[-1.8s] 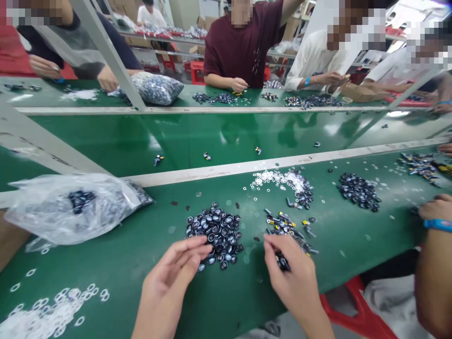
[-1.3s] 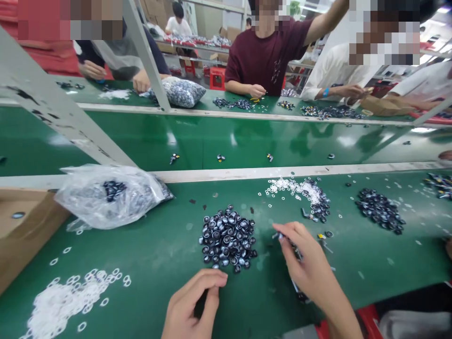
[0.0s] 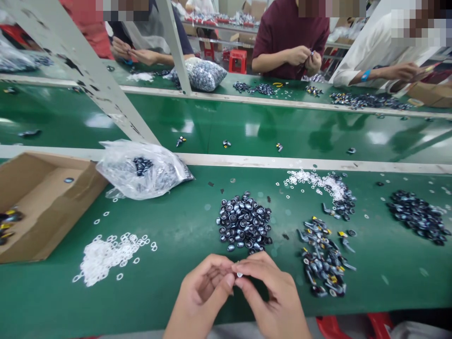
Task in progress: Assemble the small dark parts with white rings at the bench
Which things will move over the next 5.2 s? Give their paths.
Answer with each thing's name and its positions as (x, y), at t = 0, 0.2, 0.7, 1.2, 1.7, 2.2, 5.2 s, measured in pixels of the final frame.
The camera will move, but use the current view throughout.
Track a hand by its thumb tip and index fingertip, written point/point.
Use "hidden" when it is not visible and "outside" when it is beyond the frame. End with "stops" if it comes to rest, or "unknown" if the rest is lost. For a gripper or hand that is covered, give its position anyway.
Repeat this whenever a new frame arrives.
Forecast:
dark earbud with yellow tab: (239, 275) (238, 278) (235, 288) (245, 292) (249, 286) (247, 287) hidden
pile of white rings: (107, 256) (107, 256) (107, 256) (107, 256) (107, 256) (107, 256) (135, 254)
left hand: (234, 273)/(236, 274) (235, 274)/(233, 268) (235, 281)/(234, 270) (233, 285)/(243, 290) (235, 289)/(244, 288) (233, 289)/(242, 295) (96, 239)/(136, 233)
right hand: (243, 279)/(232, 272) (243, 279)/(229, 270) (232, 290)/(229, 286) (244, 296)/(240, 299) (249, 288)/(246, 294) (246, 292)/(245, 298) unknown

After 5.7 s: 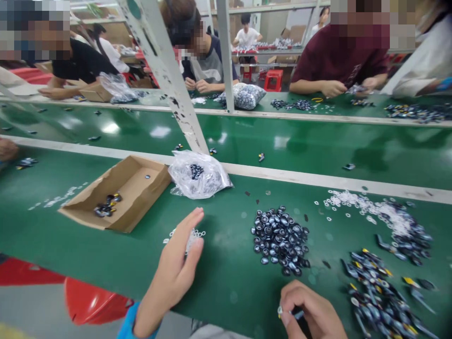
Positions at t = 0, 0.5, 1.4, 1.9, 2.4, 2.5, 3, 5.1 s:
dark earbud with yellow tab: (290, 314) (292, 314) (280, 298) (266, 308) (261, 310) (262, 310) (258, 296) (255, 290)
small dark earbud cap: hidden hidden hidden (268, 298) (270, 303) (270, 303) (266, 294) (261, 285)
left hand: (203, 238)/(207, 215) (258, 247)/(264, 248) (281, 303)/(274, 304) (270, 301)/(258, 301) (279, 309)/(271, 313) (279, 308)/(271, 316) (264, 294)/(253, 297) (263, 279)/(259, 275)
right hand: (285, 310)/(287, 320) (290, 313)/(295, 322) (293, 294)/(285, 304) (281, 312)/(280, 319) (279, 316)/(274, 324) (278, 315)/(273, 325) (277, 306)/(277, 292) (272, 306)/(274, 284)

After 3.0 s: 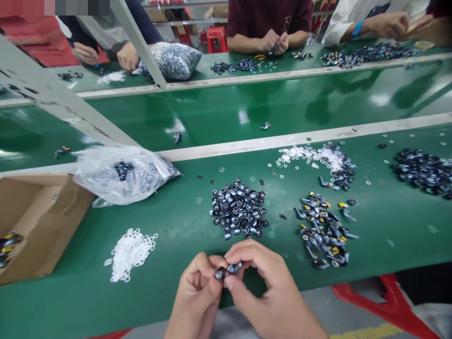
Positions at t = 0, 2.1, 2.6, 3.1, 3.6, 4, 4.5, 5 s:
dark earbud with yellow tab: (234, 268) (231, 264) (214, 190) (202, 129) stops
dark earbud with yellow tab: hidden hidden hidden hidden (306, 219) (246, 261) (237, 278) (239, 281)
small dark earbud cap: (220, 274) (214, 268) (211, 191) hidden hidden hidden hidden hidden
left hand: (217, 276)/(212, 281) (214, 262)/(216, 257) (207, 185)/(205, 181) (218, 230)/(222, 225) (214, 248)/(222, 248) (231, 265)/(236, 255) (227, 274)/(234, 268) (233, 274)/(236, 277)
right hand: (232, 279)/(226, 270) (228, 281)/(220, 265) (267, 274)/(257, 268) (309, 225)/(299, 213) (315, 222)/(314, 220) (245, 271)/(248, 260) (236, 290)/(238, 280) (237, 291)/(240, 285)

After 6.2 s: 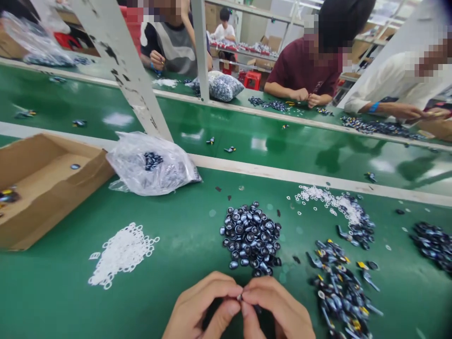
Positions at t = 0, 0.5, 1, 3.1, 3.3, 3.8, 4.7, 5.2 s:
dark earbud with yellow tab: (242, 298) (251, 306) (248, 316) outside outside (260, 327) (262, 330) (261, 331)
small white ring: hidden (242, 301) (237, 305) outside outside outside hidden hidden
left hand: (237, 304)/(245, 299) (238, 308)/(241, 314) (233, 314)/(241, 318) outside outside outside (237, 269)/(242, 268) (231, 267)/(236, 278)
right hand: (252, 298)/(244, 303) (251, 303)/(244, 305) (248, 314)/(238, 319) outside (251, 338)/outside (260, 325)/(253, 334) (263, 327)/(257, 338) (263, 329)/outside

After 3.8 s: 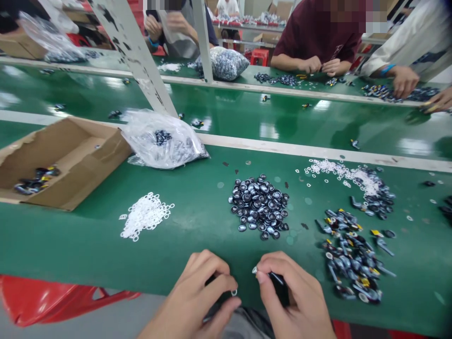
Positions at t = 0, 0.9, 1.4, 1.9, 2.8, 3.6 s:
dark earbud with yellow tab: (265, 274) (267, 278) (267, 279) stops
left hand: (231, 288)/(238, 293) (244, 231)/(249, 230) (238, 230)/(243, 238) (231, 236)/(245, 244) (216, 246)/(241, 245) (239, 233)/(242, 229)
right hand: (265, 274)/(258, 278) (268, 276)/(262, 282) (269, 278)/(262, 284) stops

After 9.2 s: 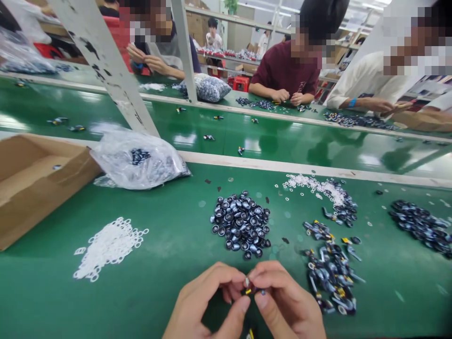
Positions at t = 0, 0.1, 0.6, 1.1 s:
dark earbud with yellow tab: (251, 287) (253, 287) (250, 286) (230, 270)
left hand: (242, 295)/(249, 290) (243, 291)/(248, 289) (236, 288)/(242, 293) (219, 276)/(223, 284)
right hand: (263, 295)/(255, 287) (260, 295)/(253, 291) (259, 287)/(253, 277) (286, 292)/(282, 288)

